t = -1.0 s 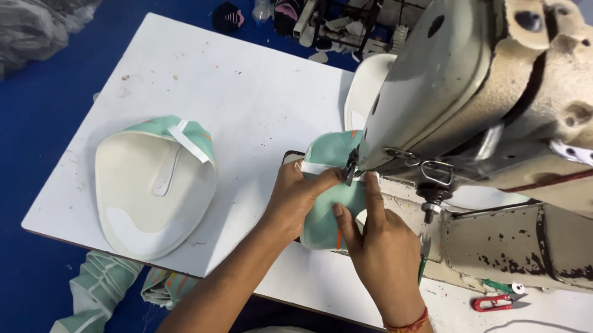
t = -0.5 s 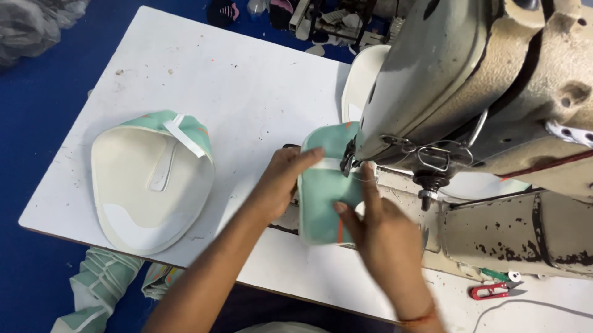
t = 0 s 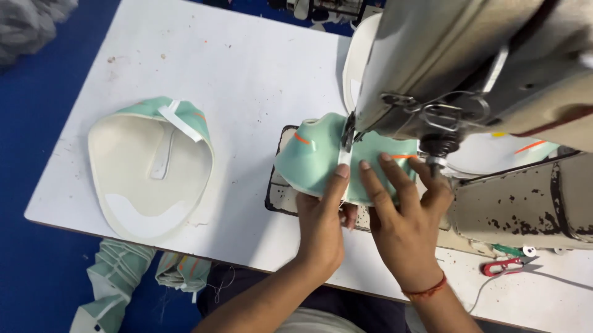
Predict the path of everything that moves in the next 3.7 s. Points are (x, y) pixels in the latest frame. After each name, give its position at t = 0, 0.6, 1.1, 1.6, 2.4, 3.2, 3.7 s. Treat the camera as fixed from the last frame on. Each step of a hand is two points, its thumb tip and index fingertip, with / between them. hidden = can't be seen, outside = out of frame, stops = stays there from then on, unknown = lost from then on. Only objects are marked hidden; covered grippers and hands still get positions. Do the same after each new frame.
mint green shoe upper with white strip and orange marks: (345, 159) (338, 148) (341, 147) (340, 139) (341, 132) (335, 123) (322, 118)
left hand: (343, 169)/(348, 182) (342, 159)/(344, 166) (337, 168)/(341, 188) (340, 168)/(342, 181) (340, 159)/(342, 174) (340, 151)/(345, 164) (328, 151)/(330, 166)
right hand: (379, 200)/(366, 164) (392, 192)/(361, 150) (369, 193)/(356, 171) (362, 195)/(345, 175) (371, 184)/(363, 166) (372, 189)/(351, 159) (374, 192)/(362, 175)

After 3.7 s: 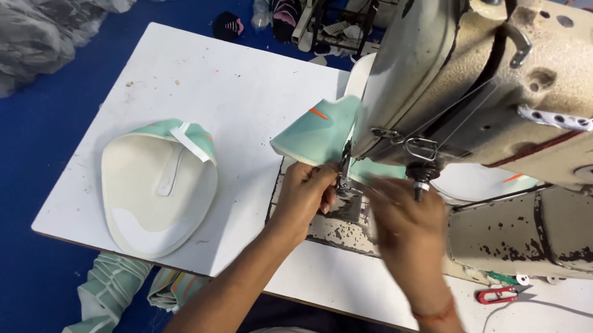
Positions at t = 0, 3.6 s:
mint green shoe upper with white strip and orange marks: (330, 137) (323, 116)
left hand: (334, 168)/(335, 182) (328, 165)/(341, 138)

